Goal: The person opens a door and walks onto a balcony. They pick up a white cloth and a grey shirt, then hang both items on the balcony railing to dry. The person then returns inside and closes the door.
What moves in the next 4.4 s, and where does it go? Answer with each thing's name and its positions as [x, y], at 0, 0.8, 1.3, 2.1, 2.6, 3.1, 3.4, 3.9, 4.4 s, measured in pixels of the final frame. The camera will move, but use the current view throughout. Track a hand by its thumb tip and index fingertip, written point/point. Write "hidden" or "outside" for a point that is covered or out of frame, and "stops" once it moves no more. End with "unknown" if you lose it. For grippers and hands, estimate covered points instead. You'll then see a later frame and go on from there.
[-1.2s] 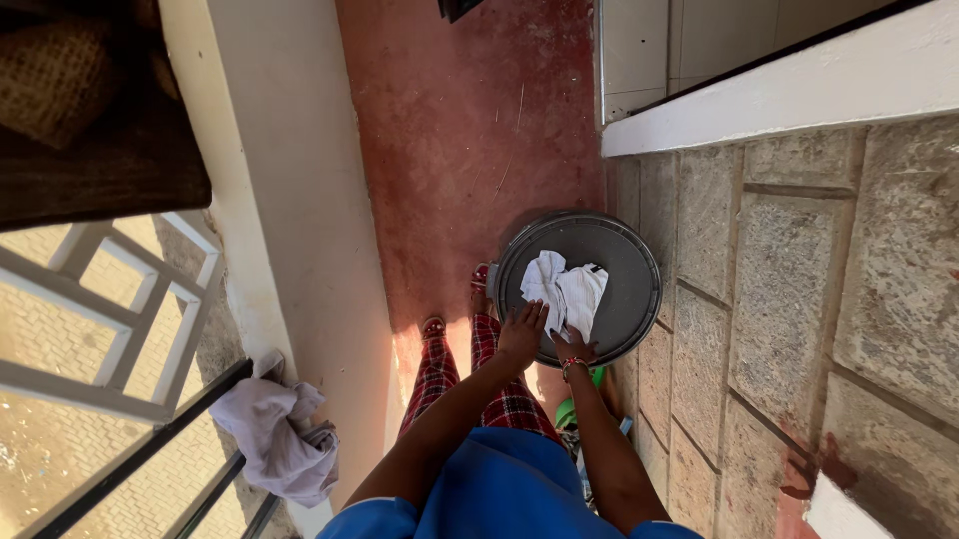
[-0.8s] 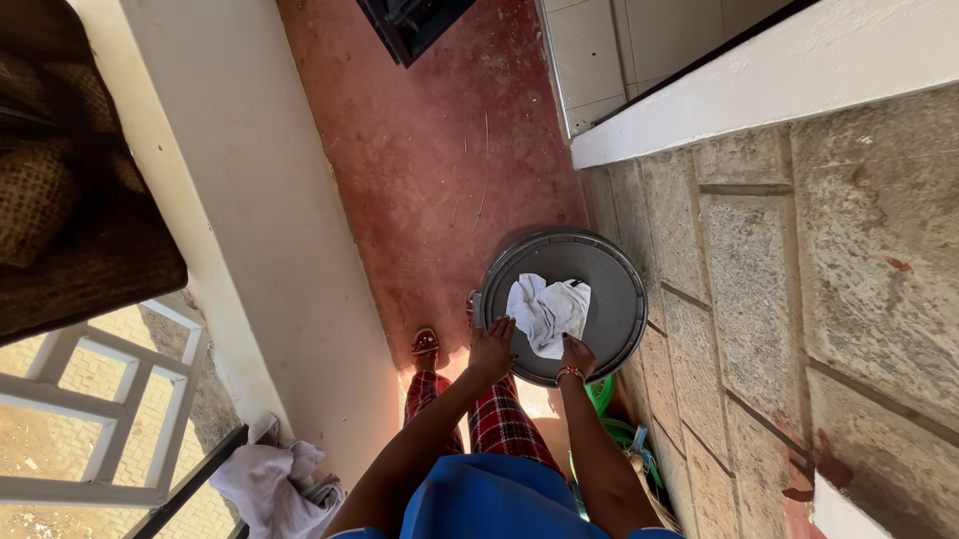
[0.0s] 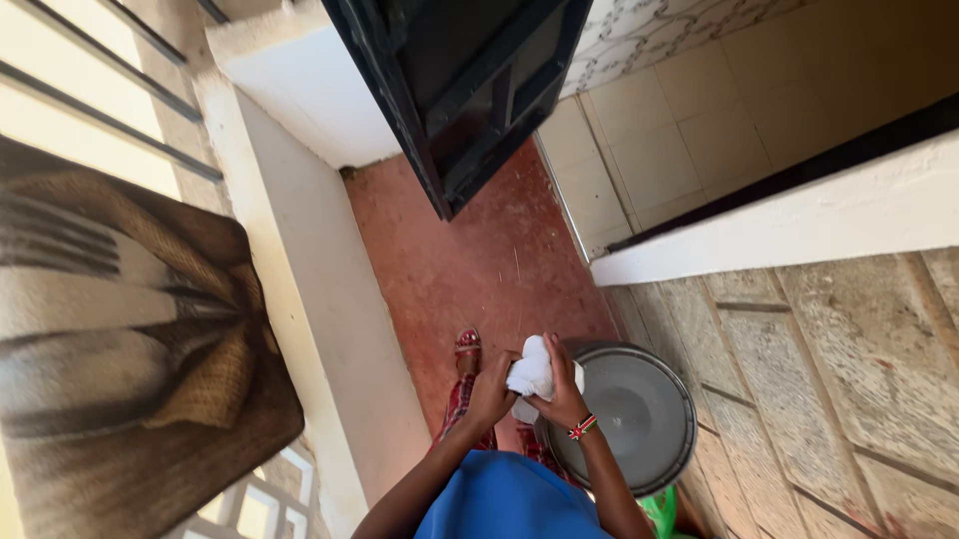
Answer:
white cloth: [533, 371] [539, 225] [655, 82] [752, 32] outside outside outside outside outside
left hand: [516, 381]/[518, 356] [520, 233]/[527, 180] [624, 93]/[652, 14] [708, 25]/outside outside outside outside outside outside
right hand: [524, 391]/[547, 335] [568, 236]/[571, 194] [701, 80]/[706, 19] [802, 42]/outside outside outside outside outside outside

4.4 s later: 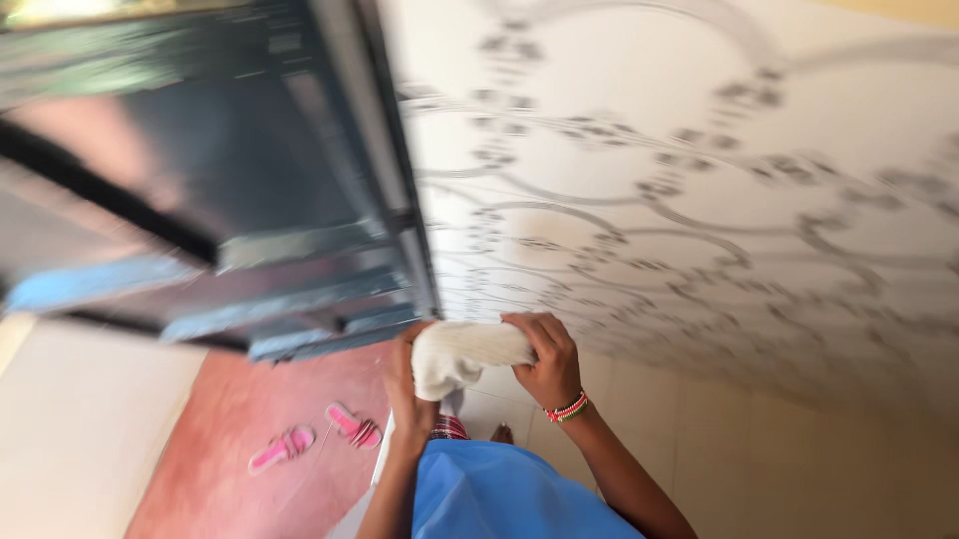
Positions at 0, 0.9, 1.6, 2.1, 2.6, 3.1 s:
white cloth: [462, 356] [138, 271] [158, 306] [157, 387] [196, 383] [199, 362]
black metal door: [210, 187] [376, 118] [335, 120] [279, 140] [244, 187] [218, 223]
left hand: [447, 358]/[431, 325] [51, 247]/outside [88, 283]/[26, 269] [72, 391]/outside [151, 409]/[43, 426] [158, 397]/[43, 411]
right hand: [516, 344]/[507, 315] [80, 202]/[77, 171] [65, 251]/[64, 231] [23, 351]/[29, 335] [75, 354]/[50, 349] [72, 338]/[69, 328]

